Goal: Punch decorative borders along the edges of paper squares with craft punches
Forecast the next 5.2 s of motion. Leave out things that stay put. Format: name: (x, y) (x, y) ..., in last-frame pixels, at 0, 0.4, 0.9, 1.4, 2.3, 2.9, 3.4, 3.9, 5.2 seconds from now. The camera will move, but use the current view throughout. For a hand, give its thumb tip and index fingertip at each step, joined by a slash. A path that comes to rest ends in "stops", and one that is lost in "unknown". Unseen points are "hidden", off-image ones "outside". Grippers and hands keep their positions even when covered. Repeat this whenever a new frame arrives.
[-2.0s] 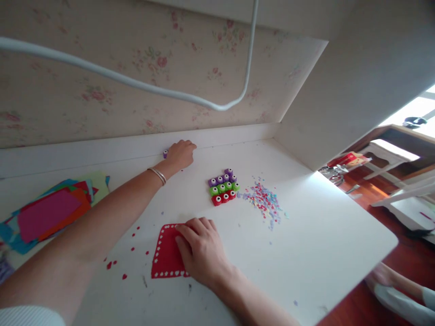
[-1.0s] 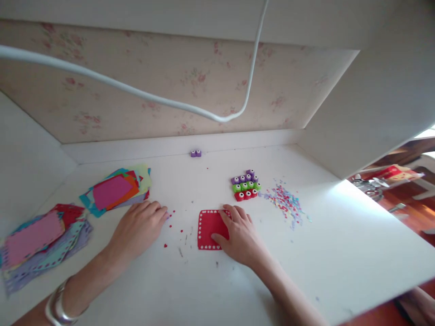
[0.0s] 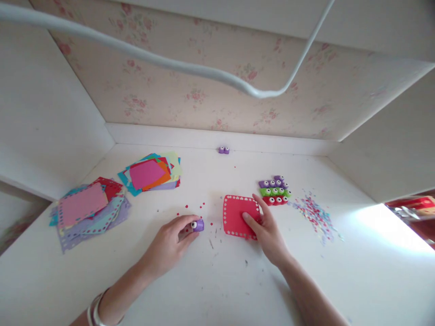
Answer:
red paper square with punched border: (241, 217) (232, 226) (231, 228) (230, 229) (228, 228) (223, 229) stops
purple star craft punch: (196, 225) (205, 232) (207, 236) (208, 238) (210, 240) (211, 243) stops
left hand: (195, 234)/(200, 222) (205, 239)/(209, 225) (204, 241)/(211, 228) (205, 240)/(213, 231) (207, 244)/(214, 231) (206, 245)/(212, 238) (206, 243)/(212, 237) (205, 242)/(212, 237) (213, 235)/(210, 244)
right hand: (246, 212)/(251, 197) (239, 222)/(238, 206) (238, 226)/(236, 208) (239, 227)/(236, 208) (236, 232)/(234, 210) (235, 236)/(227, 226) stops

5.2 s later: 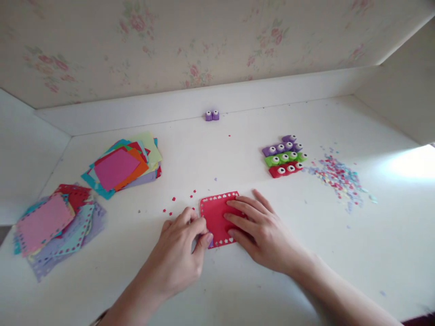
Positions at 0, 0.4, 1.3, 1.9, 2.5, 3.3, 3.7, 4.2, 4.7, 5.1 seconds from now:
red paper square with punched border: (220, 219) (220, 219) (220, 219) (220, 219) (220, 219) (223, 219) (229, 211) (227, 204) (228, 212) (228, 212)
purple star craft punch: (209, 242) (188, 239) (230, 159) (279, 137) stops
purple craft punch: (215, 115) (215, 115) (215, 115) (215, 115) (215, 115) (218, 117) (190, 184) (189, 216) (194, 217) (196, 221)
left hand: (207, 234)/(205, 245) (188, 238)/(192, 242) (239, 160)/(239, 153) (287, 137)/(285, 132) (258, 126)/(255, 119) (226, 137)/(224, 129) (194, 187)/(188, 190) (190, 226)/(192, 211) (191, 228)/(192, 215) (194, 230)/(195, 217)
right hand: (234, 231)/(224, 221) (235, 234)/(225, 224) (235, 237)/(227, 228) (236, 237)/(230, 226) (237, 238)/(230, 227) (242, 228)/(237, 201) (250, 213)/(243, 187) (245, 206)/(237, 195) (241, 211)/(235, 199) (241, 210)/(235, 200)

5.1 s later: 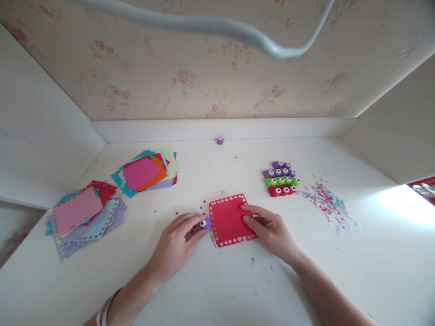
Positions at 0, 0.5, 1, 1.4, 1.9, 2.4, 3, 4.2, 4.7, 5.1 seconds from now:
red paper square with punched border: (232, 220) (231, 220) (232, 217) (231, 222) (236, 239) (234, 237) (234, 237) (240, 256) (236, 255) (232, 251)
left hand: (204, 229)/(206, 218) (204, 230)/(207, 219) (204, 230)/(207, 214) (223, 239)/(223, 213) (230, 242)/(222, 219) (227, 238)/(220, 220) (220, 230)/(221, 222) (228, 245)/(233, 242) (225, 244)/(228, 241) (220, 241)/(222, 238)
right hand: (244, 217)/(239, 209) (246, 217)/(241, 200) (242, 221)/(241, 204) (245, 231)/(244, 219) (251, 234)/(244, 220) (248, 232)/(243, 224) (244, 235)/(241, 220) (239, 245)/(233, 243) (244, 242)/(243, 251) (245, 236)/(244, 246)

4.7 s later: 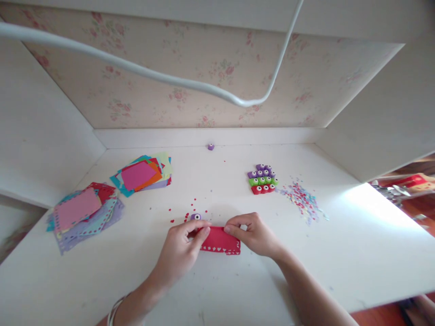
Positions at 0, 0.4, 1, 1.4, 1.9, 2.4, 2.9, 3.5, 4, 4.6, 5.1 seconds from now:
red paper square with punched border: (220, 240) (217, 237) (222, 252) (221, 252) (219, 250) (215, 229) (225, 223) (223, 233) (223, 233) (224, 230) (226, 236)
purple craft punch: (196, 218) (196, 218) (196, 218) (196, 218) (196, 218) (196, 218) (196, 219) (206, 225) (208, 228) (207, 227) (210, 234)
left hand: (209, 228)/(213, 227) (205, 226)/(208, 226) (214, 239)/(217, 251) (214, 241)/(216, 258) (210, 237)/(203, 261) (203, 224)/(205, 235) (194, 224)/(199, 213) (202, 231)/(207, 220) (202, 232)/(208, 222) (202, 232)/(208, 222) (204, 236)/(212, 226)
right hand: (225, 227)/(225, 236) (226, 222)/(226, 232) (221, 236)/(221, 243) (221, 241)/(217, 245) (227, 235)/(228, 241) (224, 228)/(219, 220) (228, 216)/(228, 205) (226, 224)/(221, 212) (225, 224)/(218, 210) (225, 222)/(219, 208) (227, 228)/(218, 211)

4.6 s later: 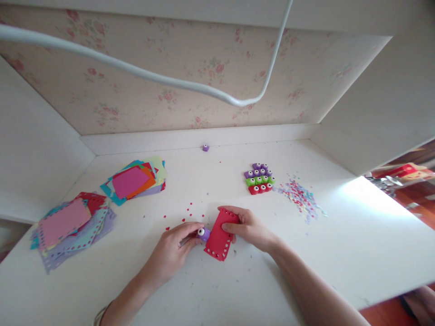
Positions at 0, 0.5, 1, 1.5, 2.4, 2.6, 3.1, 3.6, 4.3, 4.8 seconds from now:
purple craft punch: (204, 234) (207, 241) (207, 238) (208, 241) (209, 243) (208, 245) (206, 244) (203, 244) (199, 215) (238, 166)
left hand: (199, 239)/(205, 228) (201, 243)/(209, 232) (204, 243)/(209, 232) (206, 247)/(212, 236) (209, 237)/(212, 237) (210, 239)/(213, 239) (204, 247)/(207, 247) (205, 238)/(202, 243) (200, 219)/(203, 211) (240, 169)/(243, 164)
right hand: (222, 227)/(215, 212) (225, 233)/(215, 216) (220, 228)/(215, 215) (219, 231)/(214, 206) (221, 241)/(213, 228) (221, 242)/(213, 229) (212, 250)/(206, 221) (218, 257)/(208, 227) (215, 239)/(211, 219) (219, 226)/(215, 215)

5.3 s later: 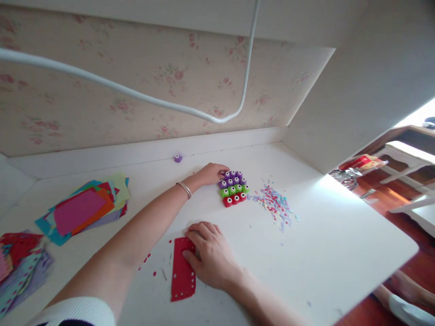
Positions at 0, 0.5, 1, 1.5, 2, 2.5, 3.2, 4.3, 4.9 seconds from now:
red paper square with punched border: (184, 268) (186, 266) (198, 251) (193, 233) (191, 254) (188, 258) (187, 264) (191, 264) (188, 267)
purple craft punch: (177, 158) (174, 165) (170, 171) (157, 238) (163, 253) (168, 257) stops
left hand: (223, 176)/(229, 172) (185, 161)/(188, 157) (173, 175)/(171, 170) (156, 244)/(160, 235) (162, 264)/(166, 247) (166, 266)/(169, 249) stops
right hand: (186, 254)/(183, 239) (189, 252)/(185, 241) (201, 230)/(202, 233) (200, 226)/(206, 229) (188, 238)/(195, 225) (186, 239)/(190, 229) (183, 244)/(187, 235) (185, 243)/(189, 233) (181, 247)/(188, 234)

